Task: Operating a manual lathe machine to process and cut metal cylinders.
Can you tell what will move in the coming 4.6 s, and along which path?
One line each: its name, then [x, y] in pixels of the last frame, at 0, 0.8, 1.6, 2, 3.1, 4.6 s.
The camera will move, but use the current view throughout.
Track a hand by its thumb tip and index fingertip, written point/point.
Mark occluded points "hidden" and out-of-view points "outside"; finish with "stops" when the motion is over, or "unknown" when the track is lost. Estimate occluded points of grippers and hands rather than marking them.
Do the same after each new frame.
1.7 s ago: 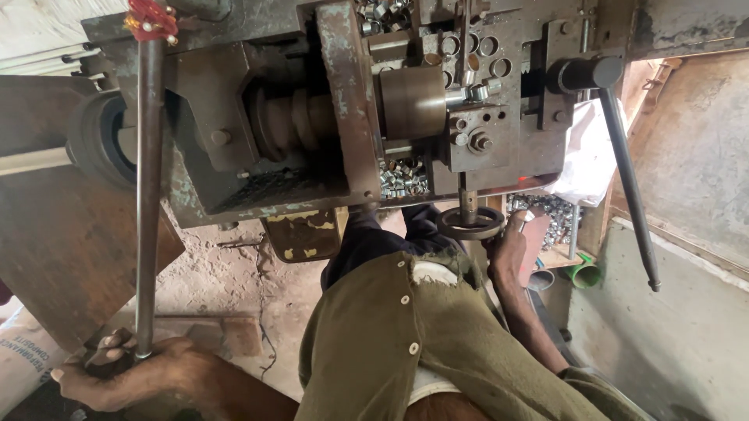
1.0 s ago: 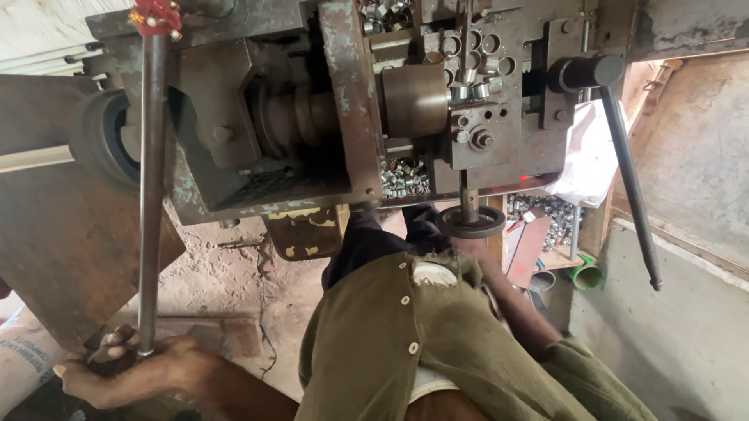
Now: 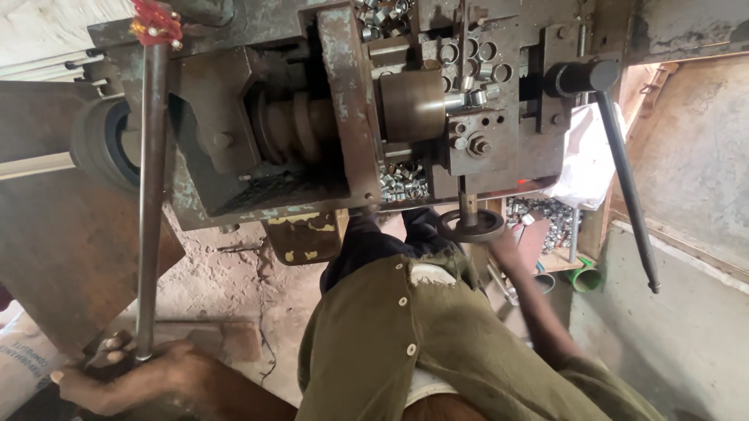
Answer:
left hand: [63, 378]/[85, 355] [62, 383]/[90, 357] [121, 360]/[79, 360] [116, 377]/[98, 358] [71, 383]/[85, 356] [94, 369]/[96, 354]
right hand: [477, 235]/[470, 230] [520, 223]/[502, 250] [453, 247]/[446, 234] [452, 244]/[448, 228] [520, 216]/[497, 245] [475, 233]/[468, 222]

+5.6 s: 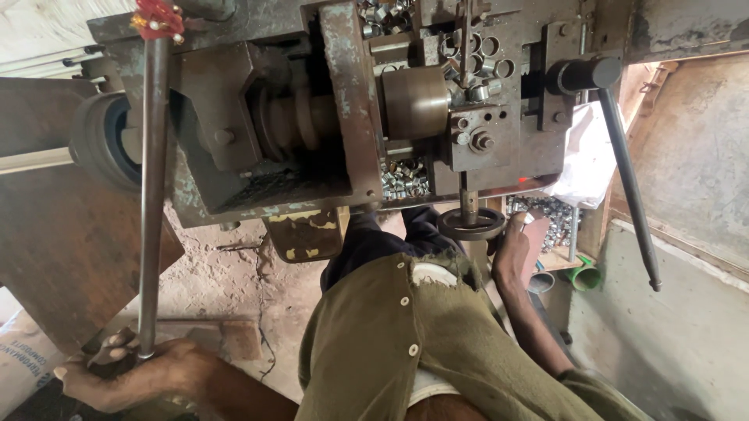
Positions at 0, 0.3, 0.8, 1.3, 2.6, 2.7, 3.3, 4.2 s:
left hand: [69, 381]/[87, 349] [181, 345]/[75, 361] [138, 340]/[88, 361] [74, 377]/[92, 350] [74, 385]/[89, 352] [75, 387]/[90, 352] [63, 374]/[91, 357] [62, 381]/[90, 360]
right hand: [524, 216]/[502, 246] [448, 235]/[442, 226] [457, 230]/[451, 225] [476, 229]/[472, 228] [451, 230]/[451, 229] [482, 235]/[473, 236] [457, 231]/[449, 223] [517, 220]/[488, 236]

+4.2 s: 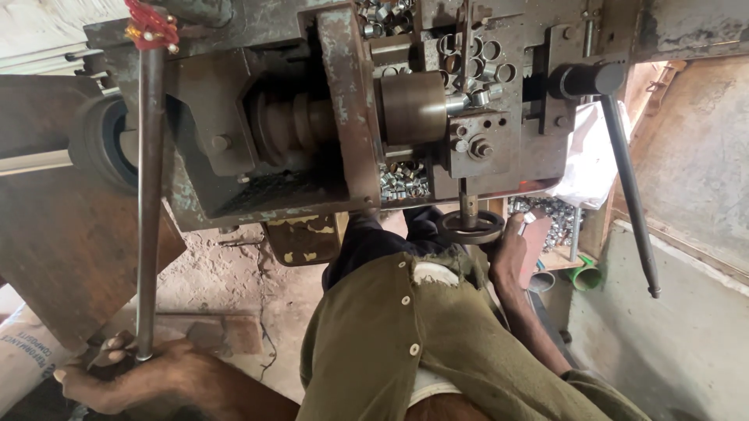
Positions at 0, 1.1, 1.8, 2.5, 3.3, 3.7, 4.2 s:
left hand: [63, 378]/[91, 357] [82, 365]/[96, 349] [61, 376]/[90, 358] [65, 376]/[98, 360] [92, 371]/[103, 347] [63, 370]/[90, 357] [63, 373]/[90, 355]
right hand: [521, 218]/[492, 233] [462, 230]/[453, 221] [472, 238]/[453, 236] [517, 219]/[492, 242] [461, 237]/[452, 227] [478, 241]/[474, 226] [508, 224]/[481, 240]

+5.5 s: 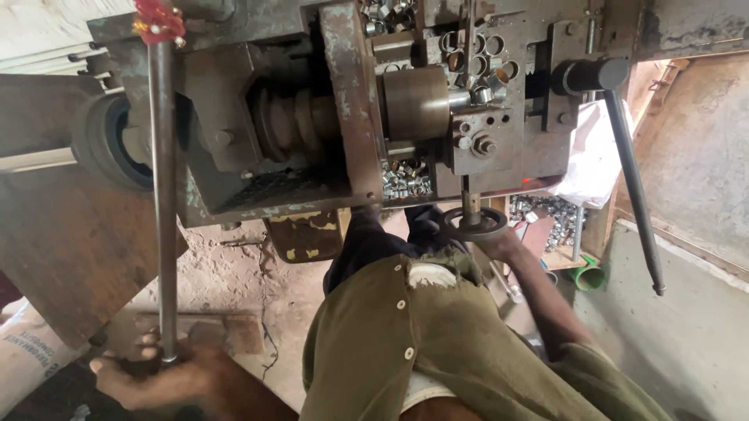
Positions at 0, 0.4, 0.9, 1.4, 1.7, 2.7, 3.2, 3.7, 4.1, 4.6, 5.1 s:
long steel lever with red cloth: [165, 199] [151, 195] [150, 196] [146, 193] [147, 193] [150, 194] [153, 197] [148, 199] [150, 192] [164, 191] [155, 196]
left hand: [94, 365]/[105, 347] [63, 366]/[98, 352] [69, 370]/[91, 348] [65, 374]/[95, 351] [72, 372]/[90, 349] [68, 365]/[98, 359] [65, 377]/[91, 353] [64, 375]/[95, 354] [72, 376]/[91, 351] [91, 363]/[111, 352] [74, 373]/[94, 353]
right hand: [461, 230]/[454, 221] [479, 242]/[471, 233] [505, 226]/[482, 242] [524, 216]/[496, 236] [460, 227]/[460, 217] [477, 240]/[469, 228] [514, 221]/[485, 221] [524, 215]/[496, 239] [446, 233]/[446, 221] [460, 231]/[454, 226] [487, 236]/[482, 230]

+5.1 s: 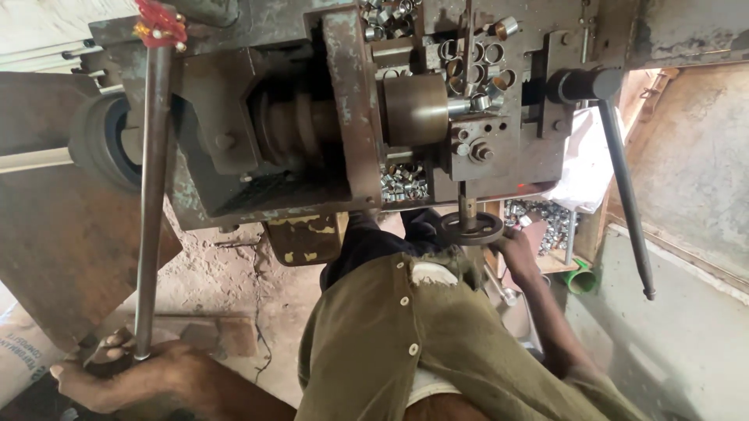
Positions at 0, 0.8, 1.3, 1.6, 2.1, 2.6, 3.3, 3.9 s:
left hand: [64, 378]/[85, 357] [66, 378]/[89, 354] [64, 373]/[87, 351] [72, 375]/[94, 353] [130, 351]/[69, 364] [65, 377]/[91, 347] [69, 378]/[90, 347] [72, 375]/[90, 348]
right hand: [482, 243]/[477, 237] [520, 225]/[502, 242] [460, 225]/[454, 232] [484, 251]/[476, 249] [452, 248]/[445, 233] [469, 247]/[458, 249] [517, 224]/[496, 248] [478, 253]/[466, 250]

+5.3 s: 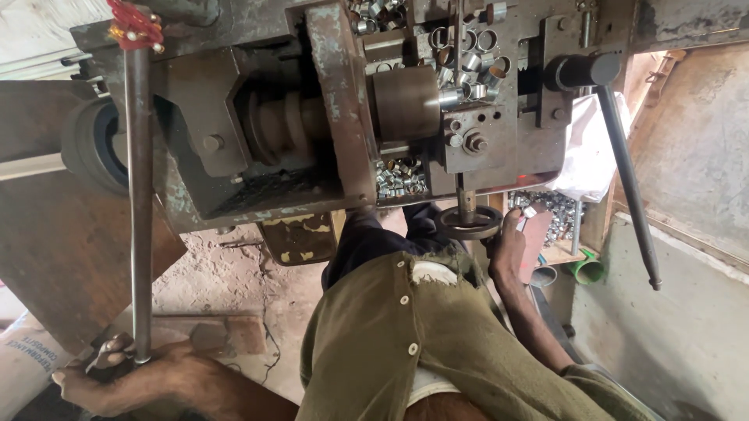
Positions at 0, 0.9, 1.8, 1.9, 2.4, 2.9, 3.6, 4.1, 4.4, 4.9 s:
long steel lever with red cloth: [139, 201] [131, 199] [182, 173] [190, 181] [200, 187] [189, 185] [182, 176] stops
small shiny metal ring: hidden hidden hidden hidden hidden [524, 124] [531, 203] [517, 199] [525, 195] [552, 169]
left hand: [67, 382]/[92, 356] [69, 373]/[82, 346] [227, 307]/[209, 293] [244, 305]/[221, 286] [256, 305]/[232, 287] [251, 303]/[224, 284] stops
right hand: [520, 213]/[484, 227] [446, 243]/[439, 235] [526, 158]/[536, 154] [523, 107]/[532, 94] [460, 45]/[468, 25] [531, 143]/[540, 127] [531, 226]/[601, 174] [522, 218]/[589, 155] [536, 218]/[583, 147] [591, 156]/[530, 161]

